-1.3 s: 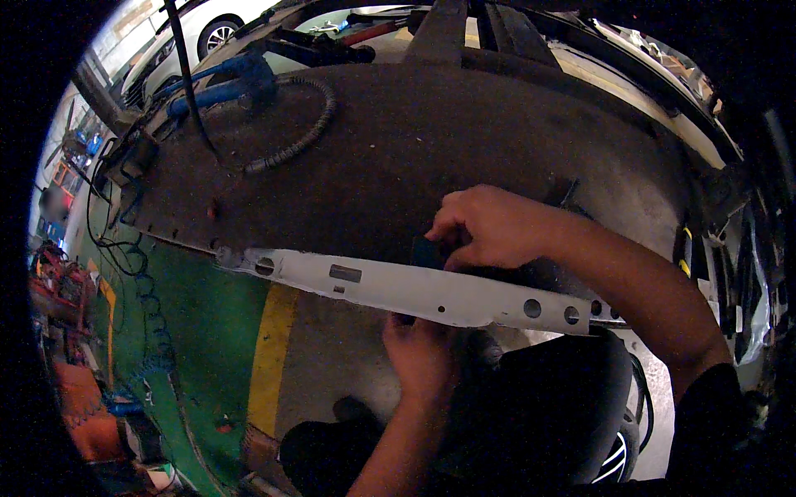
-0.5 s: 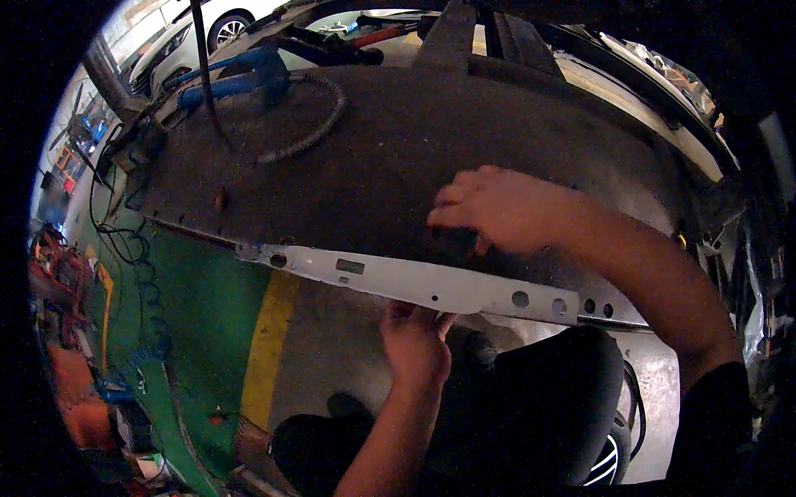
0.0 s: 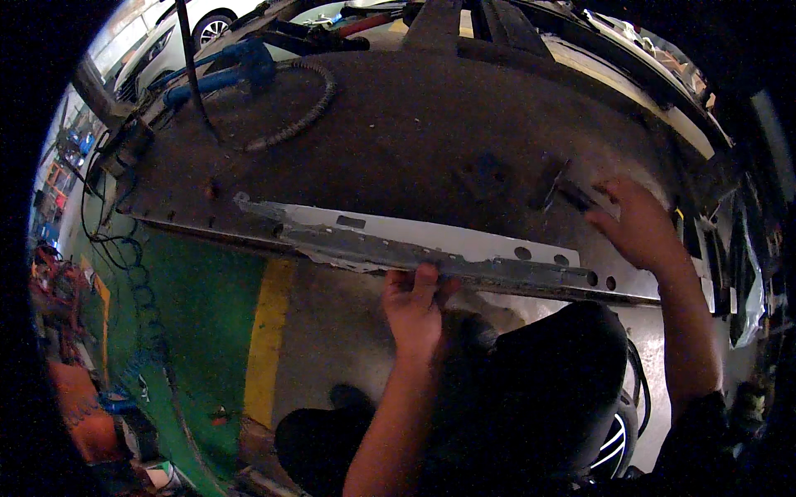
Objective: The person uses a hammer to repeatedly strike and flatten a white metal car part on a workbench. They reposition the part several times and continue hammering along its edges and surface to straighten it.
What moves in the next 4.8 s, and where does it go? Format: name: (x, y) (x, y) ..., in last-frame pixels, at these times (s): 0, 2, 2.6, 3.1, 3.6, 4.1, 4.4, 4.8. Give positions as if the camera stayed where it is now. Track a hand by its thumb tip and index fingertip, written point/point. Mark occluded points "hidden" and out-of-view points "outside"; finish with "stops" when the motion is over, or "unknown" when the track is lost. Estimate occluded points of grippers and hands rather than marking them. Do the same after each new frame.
white and grey sheet-metal car panel: (417, 248) (408, 232) (405, 234) (409, 231) (405, 234) (411, 232) stops
dark-handled body hammer: (585, 203) (472, 277) (482, 281) (502, 284) (480, 283) (477, 278) (490, 278) (515, 297)
left hand: (429, 264)/(420, 257) (446, 264)/(430, 242) (438, 262)/(428, 243) (442, 264)/(428, 245) (436, 264)/(426, 247) (446, 267)/(430, 251) stops
right hand: (595, 223)/(596, 185) (499, 323)/(492, 276) (498, 323)/(497, 272) (506, 327)/(507, 279) (499, 327)/(496, 279) (496, 323)/(492, 273) (512, 327)/(508, 278) (518, 334)/(522, 288)

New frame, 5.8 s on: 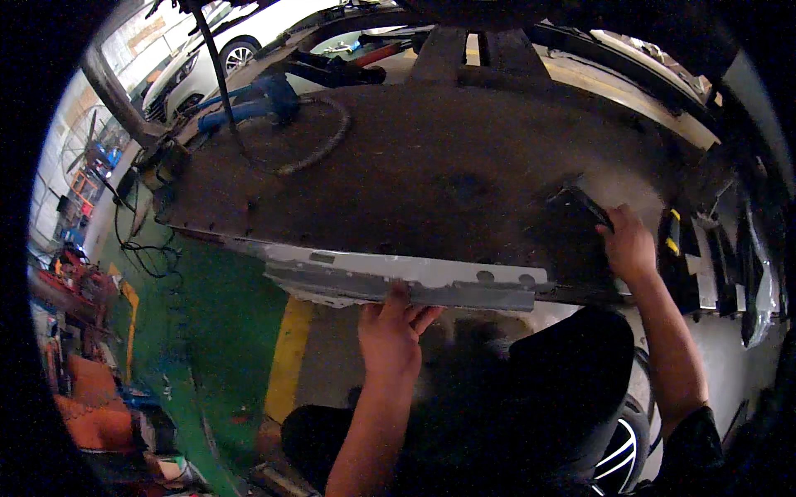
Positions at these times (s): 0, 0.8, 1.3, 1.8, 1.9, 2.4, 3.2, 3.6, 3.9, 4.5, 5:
white and grey sheet-metal car panel: (404, 280) (298, 354) (374, 239) (379, 237) (384, 236) (342, 276) (377, 304) (387, 314) (414, 310) (430, 274) (421, 266)
dark blue metal dolly block: (465, 189) (465, 189) (465, 189) (465, 189) (465, 189) (465, 189) (465, 189) (468, 202) (451, 236) (455, 246) (450, 237)
left hand: (397, 288)/(399, 279) (309, 296)/(326, 282) (336, 330)/(262, 263) (459, 359)/(407, 278) (464, 376)/(419, 296) (399, 344)/(337, 289) (405, 331)/(389, 313) (390, 318)/(386, 307) (421, 316)/(414, 309) (448, 296)/(439, 281) (415, 267)/(424, 264)
right hand: (604, 229)/(610, 213) (390, 374)/(386, 380) (419, 331)/(417, 299) (430, 348)/(439, 289) (438, 326)/(434, 291) (419, 342)/(415, 306) (433, 295)/(425, 267) (459, 212)/(458, 189) (436, 252)/(443, 222) (474, 272)/(456, 243) (479, 284)/(459, 247)

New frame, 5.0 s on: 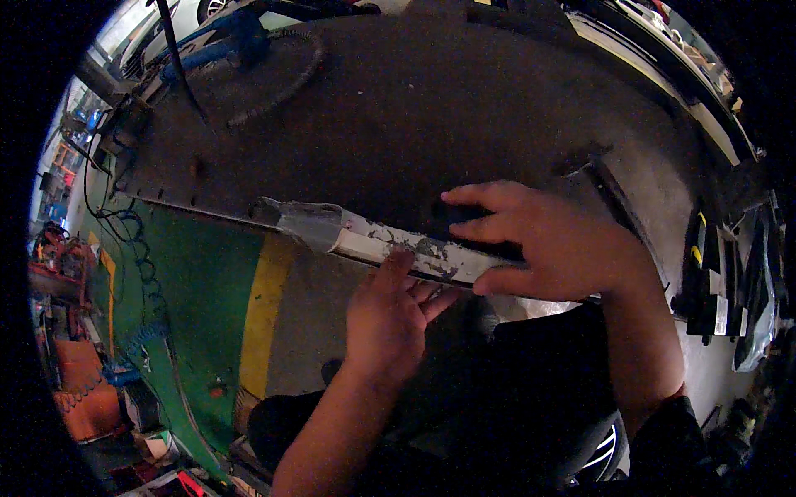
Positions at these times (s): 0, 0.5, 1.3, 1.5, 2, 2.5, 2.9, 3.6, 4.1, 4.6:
white and grey sheet-metal car panel: (410, 251) (411, 257) (432, 244) (421, 247) (428, 238) (426, 234) (428, 225) (439, 224) stops
dark-handled body hammer: (614, 199) (614, 199) (614, 199) (614, 199) (614, 199) (614, 199) (629, 208) (558, 279) (557, 293) (555, 300)
left hand: (402, 252)/(415, 245) (405, 256)/(411, 247) (408, 234)/(422, 236) (388, 237)/(408, 230) (389, 228)/(401, 218) (396, 224)/(401, 218) (411, 217)/(413, 212) (426, 213)/(416, 222) (420, 217)/(402, 230) (423, 213)/(405, 228)
right hand: (489, 285)/(465, 229) (490, 292)/(462, 249) outside/(494, 485) outside/(499, 494) outside/(527, 476) (616, 444)/(598, 417) (639, 235)/(649, 213) (579, 327)/(579, 264) (567, 345)/(577, 281) (550, 332)/(554, 276)

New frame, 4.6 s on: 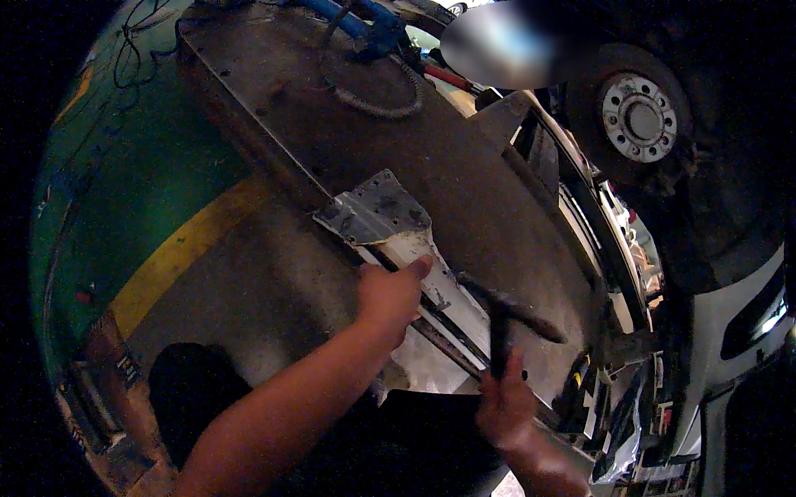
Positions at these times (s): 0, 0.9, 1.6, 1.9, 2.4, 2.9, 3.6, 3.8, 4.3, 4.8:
dark-handled body hammer: (501, 348) (472, 337) (475, 338) (500, 391) (451, 369) (431, 362) (455, 377) (430, 346) (466, 392) (435, 365)
left hand: (426, 263)/(393, 267) (421, 259)/(392, 265) (418, 260)/(400, 259) (428, 264)/(394, 270) (418, 258)/(409, 265) (419, 261)/(404, 263) (410, 259)/(402, 263) (408, 253)/(403, 264) stops
right hand: (481, 376)/(502, 335) (470, 381)/(482, 348) (468, 381)/(484, 346) (478, 407)/(495, 384) (428, 398)/(446, 381) (408, 380)/(425, 381) (419, 380)/(434, 370) (409, 374)/(422, 370) (427, 382)/(440, 373) (417, 384)/(425, 380)

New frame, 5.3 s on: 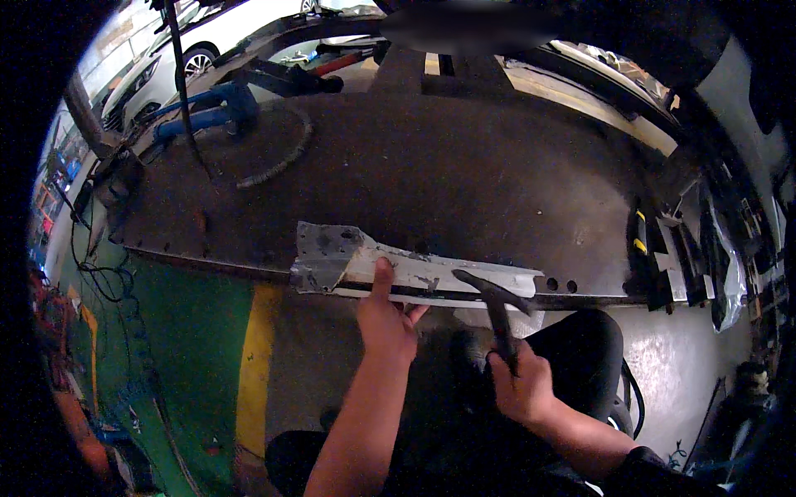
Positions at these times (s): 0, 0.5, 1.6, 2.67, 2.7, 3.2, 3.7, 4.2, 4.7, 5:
white and grey sheet-metal car panel: (408, 275) (401, 306) (363, 349) (418, 298) (417, 297) (424, 286) (417, 282) (417, 275) stops
dark-handled body hammer: (504, 333) (577, 224) (569, 230) (569, 230) (569, 230) (569, 230) (569, 230) (569, 230) (564, 218) (596, 222)
left hand: (382, 262)/(391, 262) (396, 302)/(389, 297) (360, 358)/(352, 335) (404, 299)/(412, 298) (404, 298)/(411, 297) (405, 279)/(415, 282) (404, 276)/(407, 274) (397, 270)/(402, 264) (388, 266)/(398, 264) (392, 263)/(402, 262)
right hand: (497, 358)/(501, 347) (583, 240)/(594, 230) (419, 362)/(391, 335) (446, 268)/(431, 237) (446, 268)/(430, 236) (448, 268)/(433, 249) (451, 299)/(438, 250) (456, 291)/(443, 245) (568, 226)/(580, 216) (593, 233)/(600, 220)

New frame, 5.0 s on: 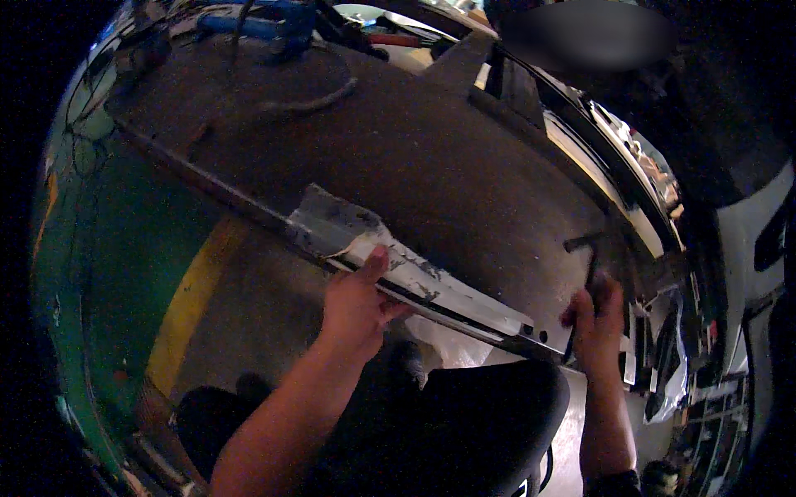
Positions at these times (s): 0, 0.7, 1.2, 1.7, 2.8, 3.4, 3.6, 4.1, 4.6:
white and grey sheet-metal car panel: (404, 273) (393, 264) (396, 264) (398, 264) (395, 267) (386, 295) (345, 326) (348, 302) (405, 285)
dark-handled body hammer: (587, 286) (457, 314) (481, 333) (455, 313) (479, 339) (537, 260) (535, 265) (548, 274) (548, 274)
left hand: (381, 250)/(388, 253) (384, 249)/(381, 257) (388, 249)/(384, 253) (391, 251)/(387, 255) (385, 264)/(383, 258) (361, 285)/(362, 274) (341, 328)/(332, 309) (368, 349)/(362, 292) (394, 314)/(399, 299)
right hand: (578, 294)/(587, 285) (461, 341)/(475, 309) (465, 345)/(478, 318) (449, 336)/(467, 316) (471, 357)/(480, 340) (532, 270)/(541, 256) (523, 273)/(532, 256) (448, 407)/(445, 391) (504, 337)/(500, 298)

